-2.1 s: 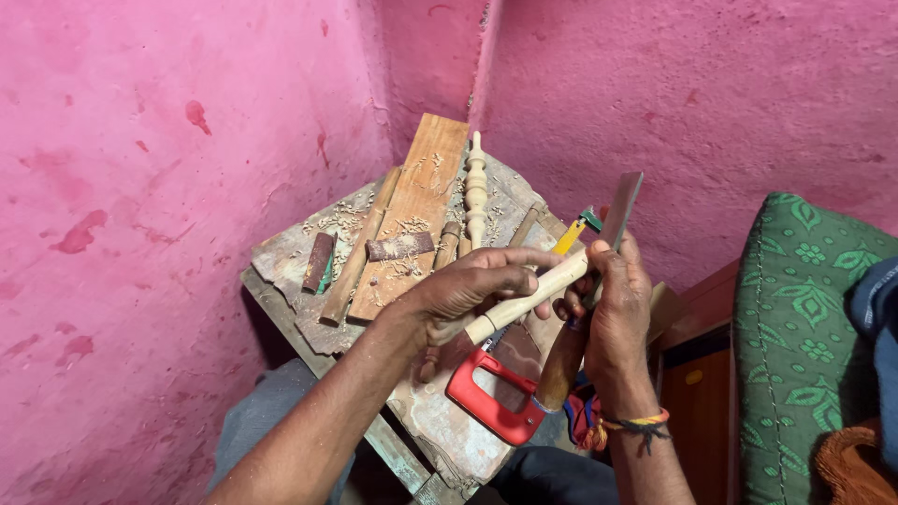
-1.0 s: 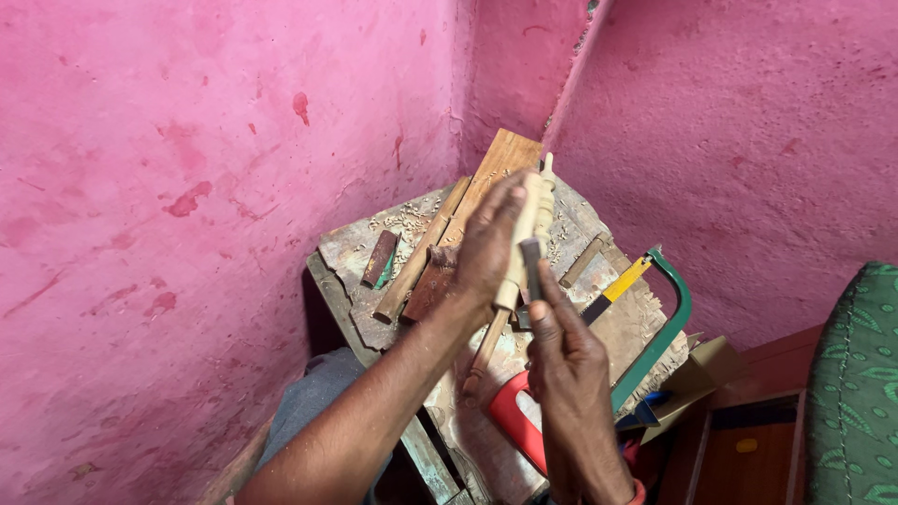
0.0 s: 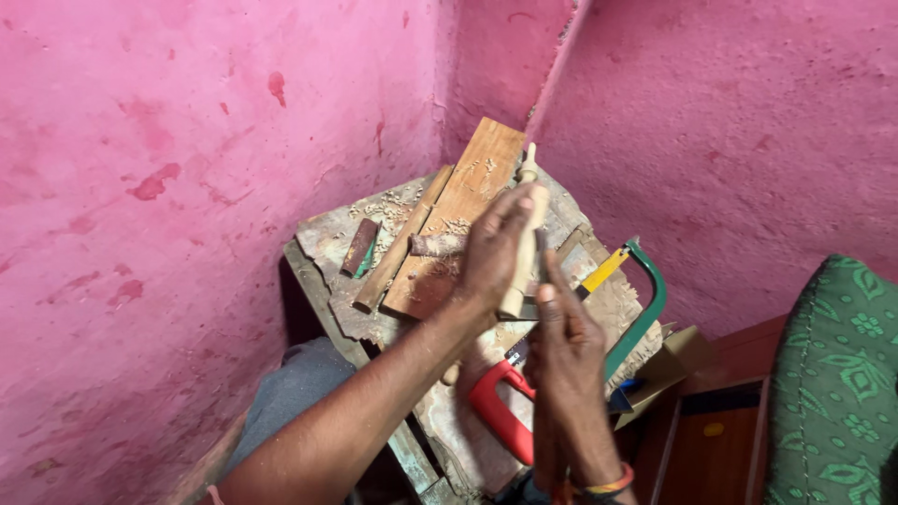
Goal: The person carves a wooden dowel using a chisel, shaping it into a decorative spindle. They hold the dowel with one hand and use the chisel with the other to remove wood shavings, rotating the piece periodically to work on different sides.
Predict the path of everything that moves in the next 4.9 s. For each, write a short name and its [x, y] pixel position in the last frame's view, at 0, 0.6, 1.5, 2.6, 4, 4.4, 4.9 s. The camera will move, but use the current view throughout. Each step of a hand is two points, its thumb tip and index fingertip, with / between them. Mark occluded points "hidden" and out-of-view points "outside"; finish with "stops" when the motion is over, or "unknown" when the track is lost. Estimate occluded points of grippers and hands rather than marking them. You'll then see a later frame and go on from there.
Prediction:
plain pale wooden dowel: [525, 252] [521, 261] [527, 262] [499, 230] [505, 240] [503, 236] [537, 265]
flat chisel with wooden handle: [543, 272] [539, 268] [542, 271] [511, 279] [517, 274] [517, 276] [558, 265]
left hand: [522, 209]/[534, 193] [520, 210]/[534, 194] [523, 217]/[536, 202] [494, 185]/[507, 175] [503, 194]/[519, 180] [503, 194]/[519, 183] [538, 216]/[554, 206]
right hand: [543, 297]/[545, 267] [540, 286]/[540, 255] [542, 288]/[547, 257] [514, 301]/[519, 270] [524, 288]/[531, 252] [520, 292]/[528, 256] [559, 283]/[566, 254]

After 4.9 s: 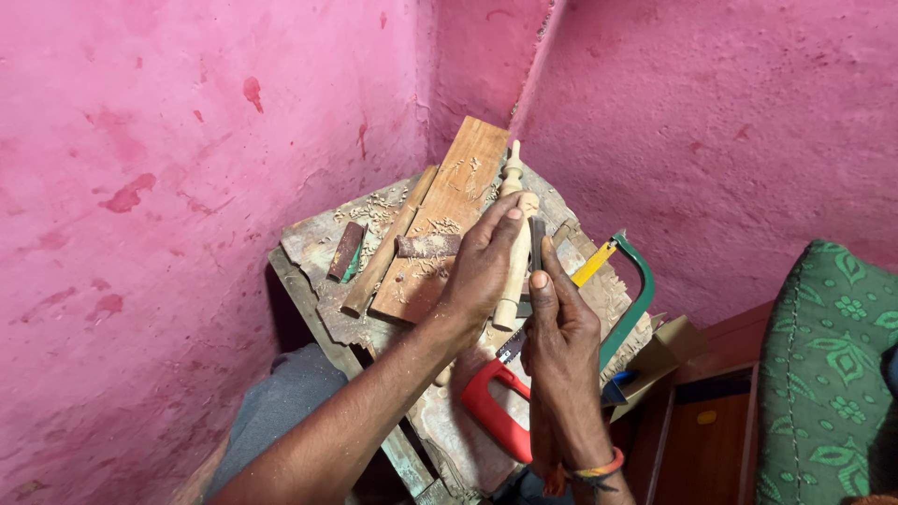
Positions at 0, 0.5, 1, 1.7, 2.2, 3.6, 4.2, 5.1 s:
plain pale wooden dowel: [518, 261] [494, 251] [474, 228] [501, 260] [522, 283] [520, 277] [511, 250] [525, 279]
flat chisel with wooden handle: [537, 260] [510, 266] [487, 272] [517, 270] [543, 264] [543, 261] [569, 259] [556, 264]
left hand: [514, 212]/[531, 201] [487, 201]/[497, 183] [468, 186]/[487, 168] [495, 213]/[511, 200] [509, 233]/[524, 218] [516, 229]/[526, 214] [513, 203]/[528, 190] [538, 232]/[558, 220]
right hand: [538, 278]/[545, 249] [503, 293]/[514, 262] [489, 291]/[498, 249] [518, 292]/[525, 258] [548, 287]/[551, 259] [543, 281]/[547, 252] [572, 282]/[576, 248] [569, 280]/[569, 256]

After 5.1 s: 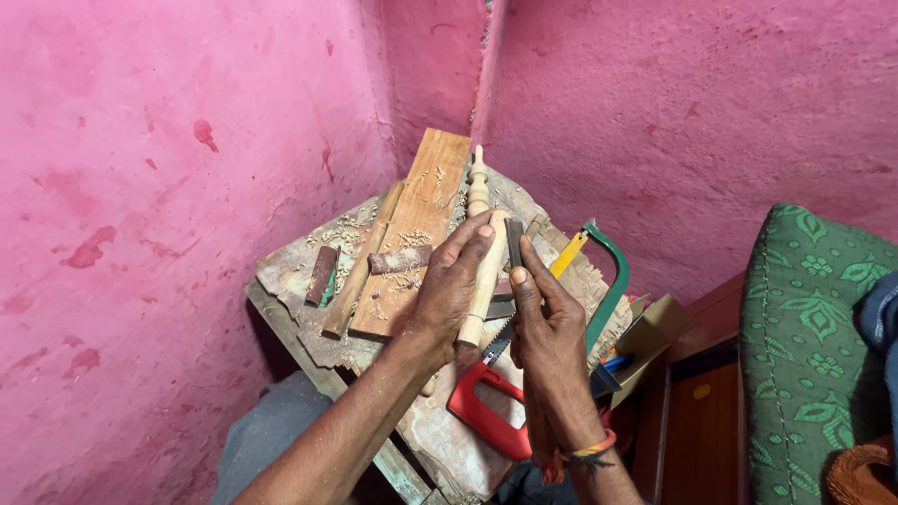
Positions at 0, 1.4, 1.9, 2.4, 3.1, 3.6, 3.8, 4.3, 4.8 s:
plain pale wooden dowel: [485, 278] [477, 288] [466, 265] [467, 274] [458, 273] [465, 275] [466, 278] [502, 320] [462, 270]
flat chisel with wooden handle: [516, 260] [511, 263] [504, 256] [489, 264] [530, 252] [485, 266] [488, 266] [643, 229] [485, 265]
left hand: [491, 230]/[512, 217] [494, 243]/[516, 231] [466, 214]/[484, 206] [473, 227]/[489, 217] [457, 223]/[477, 214] [464, 223]/[480, 215] [470, 228]/[486, 220] [509, 263]/[525, 257] [459, 220]/[478, 209]
right hand: [529, 274]/[528, 251] [522, 271]/[525, 242] [506, 280]/[513, 245] [492, 280]/[501, 248] [534, 270]/[539, 235] [487, 288]/[494, 256] [492, 285]/[501, 253] [633, 234]/[640, 209] [487, 286]/[494, 252]

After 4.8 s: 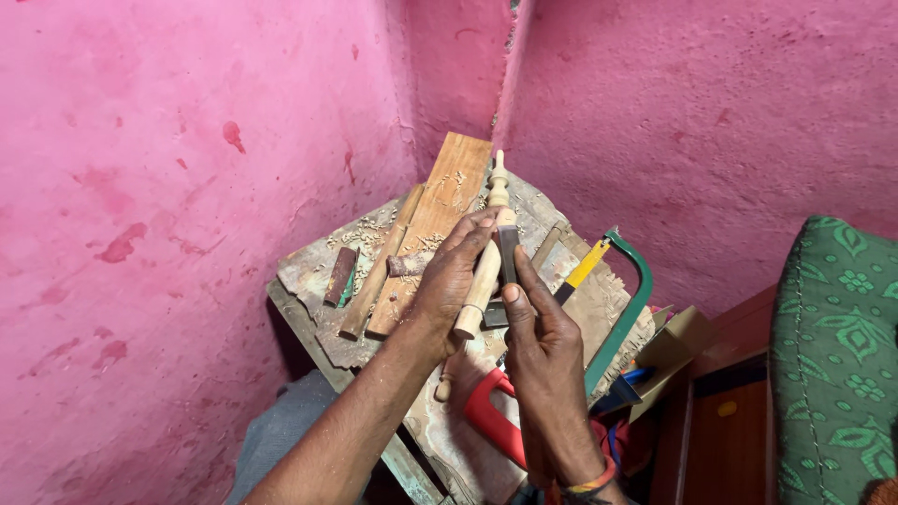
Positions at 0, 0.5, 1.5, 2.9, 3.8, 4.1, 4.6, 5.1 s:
plain pale wooden dowel: [485, 274] [494, 277] [491, 276] [495, 276] [498, 281] [502, 283] [501, 289] [517, 316]
flat chisel with wooden handle: [509, 269] [518, 268] [522, 271] [596, 251] [520, 272] [526, 272] [521, 277] [701, 227]
left hand: [484, 223]/[503, 212] [498, 226]/[510, 219] [497, 222]/[510, 220] [500, 233]/[514, 231] [499, 225]/[515, 214] [507, 225]/[520, 214] [499, 234]/[507, 227] [516, 260]/[533, 255]
right hand: [512, 291]/[519, 256] [524, 292]/[530, 260] [523, 292]/[531, 256] [594, 274]/[602, 240] [520, 287]/[532, 252] [526, 291]/[536, 256] [521, 296]/[531, 266] [683, 240]/[711, 208]

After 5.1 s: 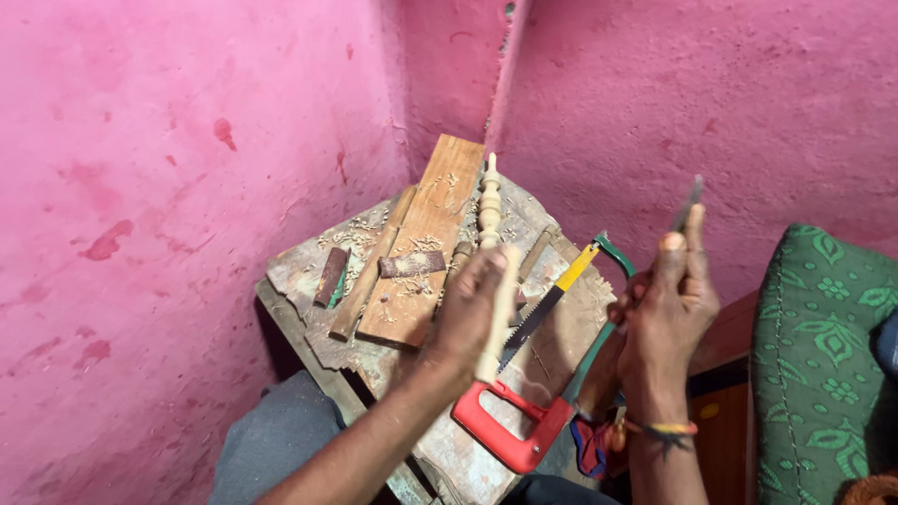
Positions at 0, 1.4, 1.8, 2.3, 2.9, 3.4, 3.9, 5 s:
plain pale wooden dowel: [501, 314] [431, 241] [416, 231] [423, 237] [462, 262] [442, 247] [463, 265] [426, 231]
flat chisel with wooden handle: [678, 224] [446, 291] [433, 299] [440, 287] [480, 274] [457, 276] [478, 274] [444, 294]
left hand: [499, 258]/[517, 253] [416, 190]/[434, 185] [398, 183]/[417, 179] [414, 193]/[430, 187] [447, 209]/[466, 201] [430, 198]/[445, 191] [448, 211]/[465, 204] [409, 192]/[429, 180]
right hand: [660, 237]/[686, 206] [451, 313]/[450, 276] [437, 323]/[439, 287] [449, 301]/[451, 266] [479, 300]/[479, 268] [467, 298]/[467, 264] [477, 297]/[478, 261] [452, 313]/[456, 276]

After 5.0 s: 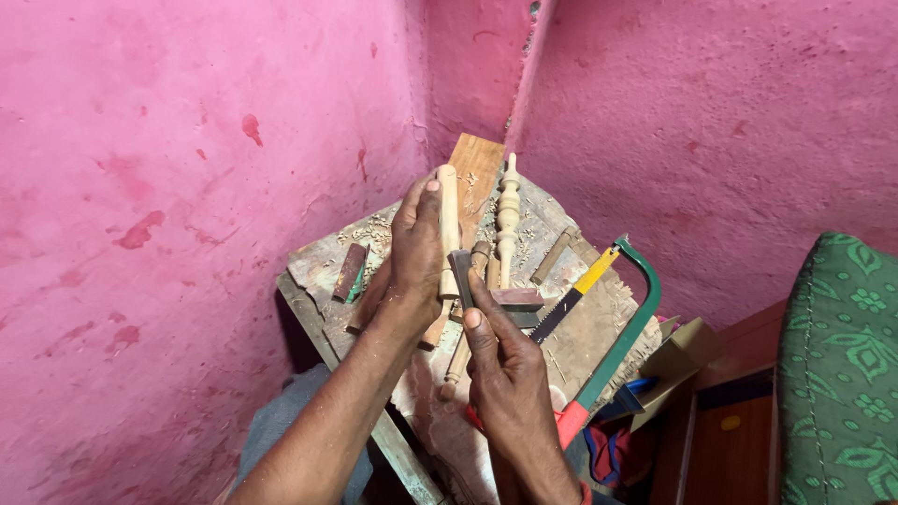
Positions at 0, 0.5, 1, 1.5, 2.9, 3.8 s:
plain pale wooden dowel: [449, 231] [488, 273] [506, 285] [511, 290] [511, 286] [489, 257]
flat chisel with wooden handle: [466, 295] [506, 279] [523, 271] [528, 272] [526, 268] [503, 276]
left hand: [434, 191]/[454, 180] [473, 217]/[490, 207] [497, 229]/[515, 216] [504, 238]/[523, 224] [501, 231]/[512, 212] [492, 216]/[507, 198]
right hand: [473, 314]/[478, 277] [502, 302]/[501, 263] [523, 291]/[525, 257] [530, 291]/[534, 260] [525, 291]/[527, 259] [517, 295]/[516, 264]

